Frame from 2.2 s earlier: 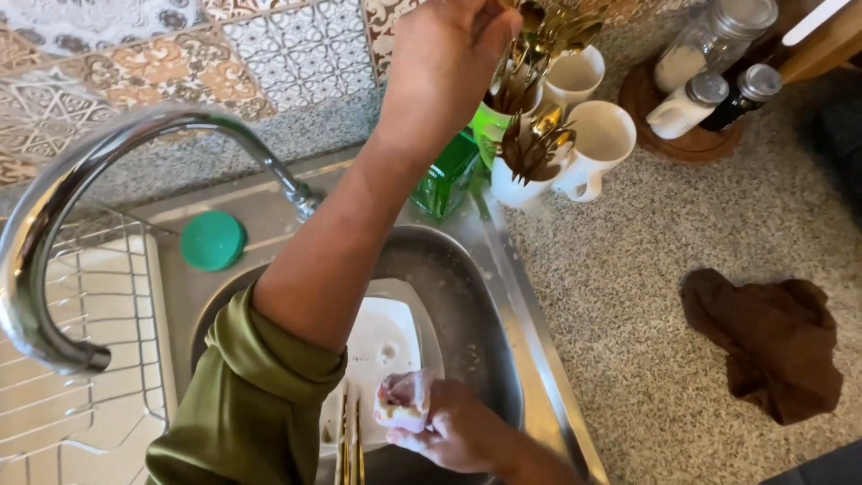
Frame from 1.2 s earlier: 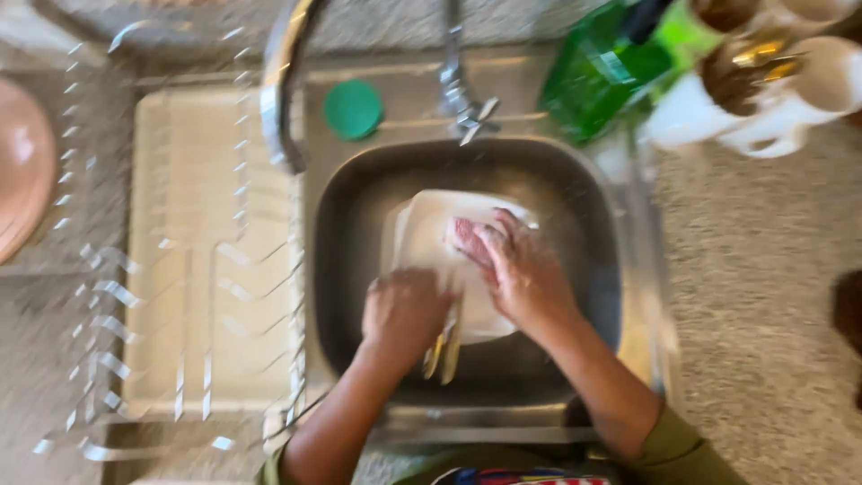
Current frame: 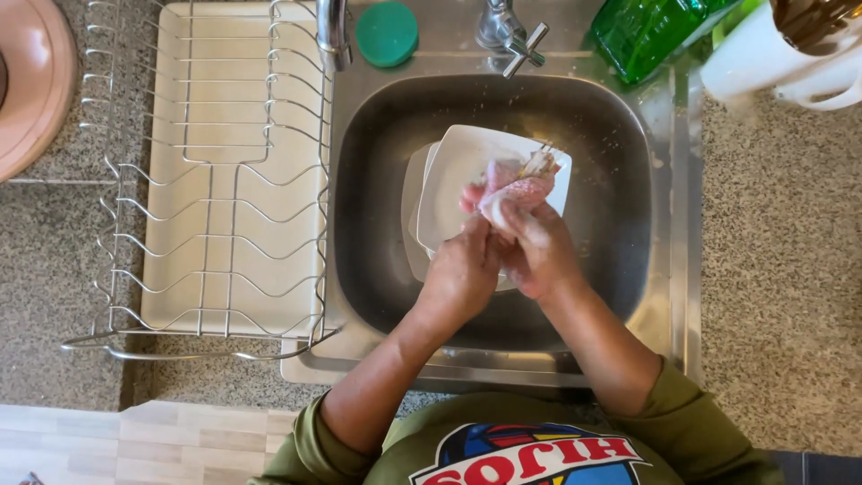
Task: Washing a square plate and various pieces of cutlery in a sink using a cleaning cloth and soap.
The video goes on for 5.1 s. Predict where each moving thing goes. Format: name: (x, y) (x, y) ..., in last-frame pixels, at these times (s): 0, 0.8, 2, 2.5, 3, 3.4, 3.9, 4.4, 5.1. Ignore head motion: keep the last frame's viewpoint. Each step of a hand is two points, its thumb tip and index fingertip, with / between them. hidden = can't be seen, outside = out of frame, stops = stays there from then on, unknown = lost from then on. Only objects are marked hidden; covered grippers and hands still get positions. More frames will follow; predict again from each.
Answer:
pink cleaning cloth: (519, 189) (577, 153) (548, 165) (527, 204) (545, 161) (543, 161) (541, 211) (553, 212) (529, 243)
gold fork: (519, 189) (479, 155) (518, 188) (486, 145) (533, 183) (525, 200) (514, 203) (578, 102) outside
left hand: (497, 239)/(492, 238) (470, 209)/(473, 213) (537, 131)/(524, 144) (505, 156)/(524, 174) (522, 221)/(531, 228) (512, 222)/(519, 233) (509, 191)/(524, 202) (566, 105)/(574, 118) outside
right hand: (505, 192)/(498, 195) (588, 160)/(549, 122) (518, 206)/(502, 209) (508, 232)/(510, 246) (518, 174)/(519, 181) (518, 177)/(527, 178) (520, 236)/(520, 233) (528, 222)/(536, 243) (519, 261)/(521, 239)

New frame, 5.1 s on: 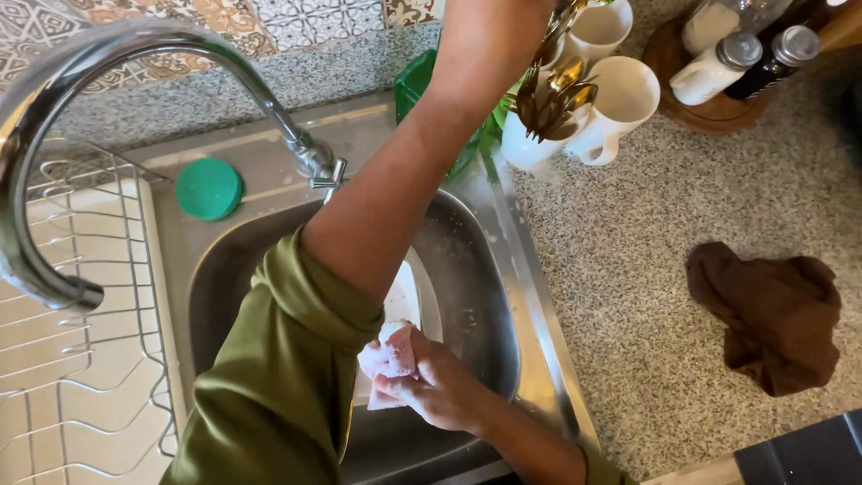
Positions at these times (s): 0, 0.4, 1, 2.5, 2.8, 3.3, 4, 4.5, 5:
pink cleaning cloth: (388, 358) (404, 335) (413, 306) (362, 301) (411, 258) (379, 275) (396, 267) (364, 330) (369, 336)
gold fork: (341, 430) (341, 430) (329, 411) (361, 323) (349, 334) (367, 350) (364, 342) (326, 386) (334, 367)
left hand: (539, 30)/(545, 18) (450, 98)/(455, 98) (362, 337)/(349, 341) (371, 341)/(376, 343) (359, 359)/(370, 354) (381, 363)/(386, 359) (369, 352)/(383, 355) (314, 336)/(301, 331) (342, 290)/(350, 292)
right hand: (381, 381)/(379, 356) (395, 366)/(396, 317) (421, 295)/(414, 287) (362, 302)/(361, 320) (419, 247)/(389, 236) (363, 275)/(369, 296) (382, 262)/(384, 237) (352, 336)/(369, 373) (358, 347)/(348, 363)

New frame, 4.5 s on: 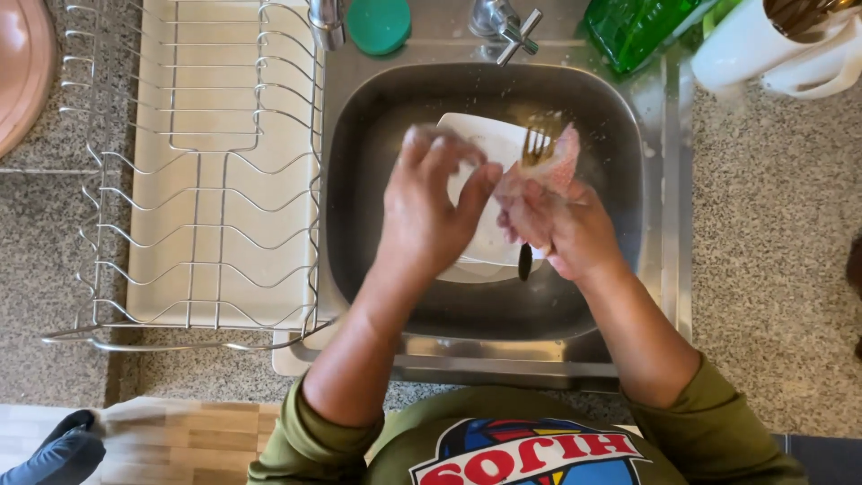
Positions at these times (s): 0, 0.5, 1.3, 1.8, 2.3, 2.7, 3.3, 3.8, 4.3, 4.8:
pink cleaning cloth: (541, 178) (530, 193) (522, 198) (517, 214) (533, 196) (545, 181) (501, 165) (562, 150) (524, 147) (545, 132)
gold fork: (531, 195) (522, 193) (519, 31) outside outside hidden hidden hidden hidden hidden
small gold spoon: hidden hidden hidden hidden hidden hidden (467, 186) (501, 206) (502, 179) (510, 166)
left hand: (495, 166)/(482, 159) (510, 145)/(521, 146) (537, 65)/(543, 77) unknown
right hand: (529, 179)/(528, 223) (514, 202)/(500, 214) (514, 197)/(504, 198) (514, 225)/(523, 219) (523, 228)/(522, 234) (541, 192)/(552, 176) (504, 170)/(509, 167) (574, 161)/(566, 150) (502, 161)/(525, 140) (514, 139)/(514, 145)

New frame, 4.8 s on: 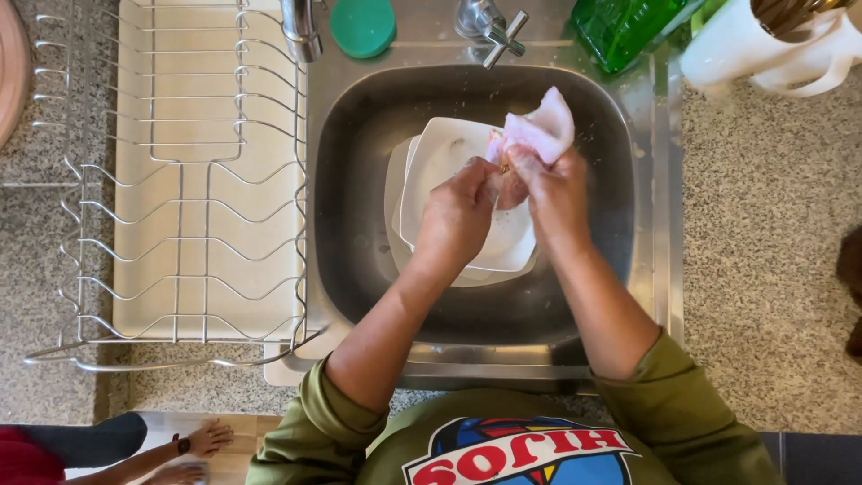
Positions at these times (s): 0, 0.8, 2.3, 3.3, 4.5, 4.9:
pink cleaning cloth: (536, 135) (520, 139) (521, 189) (748, 61) (520, 161) (495, 179)
small gold spoon: (502, 168) (497, 145) (461, 163) (658, 78) hidden hidden
left hand: (494, 184)/(501, 176) (482, 173)/(498, 163) (450, 123)/(455, 118) (461, 213)/(484, 185) (491, 218)/(498, 199) (465, 195)/(469, 201)
right hand: (505, 142)/(505, 148) (500, 164)/(490, 186) (518, 209)/(509, 199) (728, 51)/(750, 48) (502, 179)/(494, 183) (512, 171)/(517, 183)

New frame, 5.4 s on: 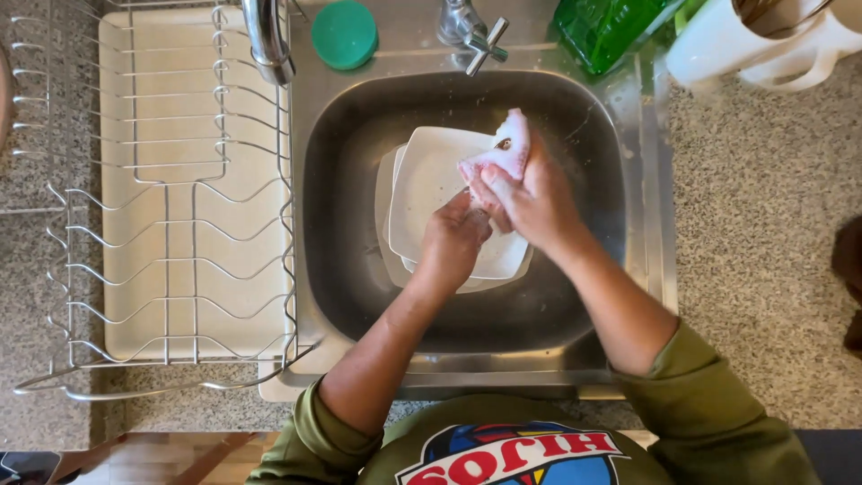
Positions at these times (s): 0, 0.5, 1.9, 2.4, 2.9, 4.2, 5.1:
pink cleaning cloth: (500, 155) (500, 155) (492, 169) (649, 98) (837, 12) (474, 239) (444, 249)
small gold spoon: (493, 164) (482, 193) (486, 190) hidden hidden hidden hidden
left hand: (484, 208)/(498, 195) (476, 203)/(487, 193) (492, 206)/(482, 202) (502, 241)/(490, 201) (515, 294)/(502, 258) (416, 234)/(408, 186) (459, 278)/(415, 205)
right hand: (481, 165)/(506, 135) (483, 143)/(512, 168) (502, 147)/(515, 167) unknown

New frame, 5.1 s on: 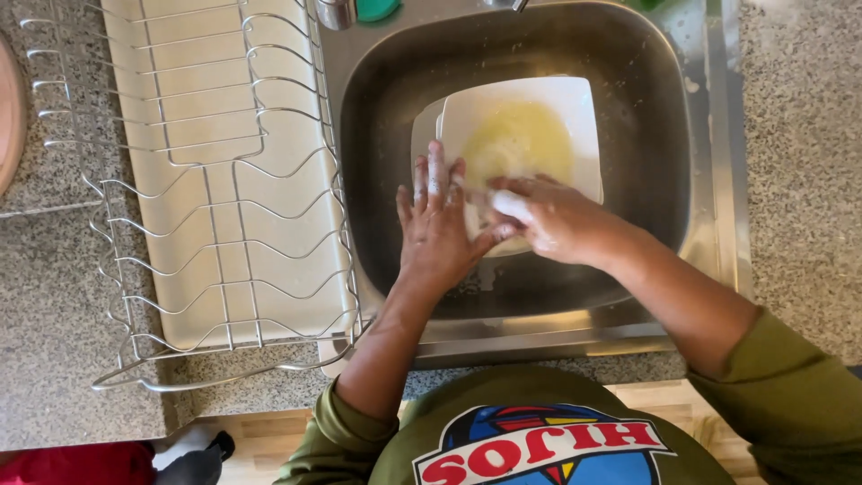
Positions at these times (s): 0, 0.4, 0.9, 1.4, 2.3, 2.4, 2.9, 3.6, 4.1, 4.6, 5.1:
pink cleaning cloth: (496, 206) (504, 81) (503, 222) (589, 168) (607, 62) (541, 115) (483, 127) (551, 31) (593, 78) (672, 107) (478, 140)
white square bowl: (520, 159) (513, 153) (519, 151) (514, 165) (553, 151) (553, 122) (534, 104) (512, 123) (481, 119) (564, 97) (519, 162)
left hand: (515, 235)/(461, 163) (504, 245)/(464, 165) (503, 248)/(486, 182) (505, 244)/(511, 229) (523, 180)/(535, 166) (519, 172)/(526, 149) (491, 161)/(500, 148) (435, 146)/(443, 149) (387, 143)/(406, 119) (467, 131)/(459, 95) (435, 147)/(483, 140)
right hand: (514, 220)/(496, 201) (510, 146)/(495, 110) (516, 247)/(507, 211) (619, 175)/(592, 161) (579, 90)/(576, 75) (523, 142)/(518, 116) (491, 120)/(474, 82) (547, 46)/(524, 24) (513, 124)/(537, 68) (528, 180)/(542, 135) (481, 217)/(476, 142)

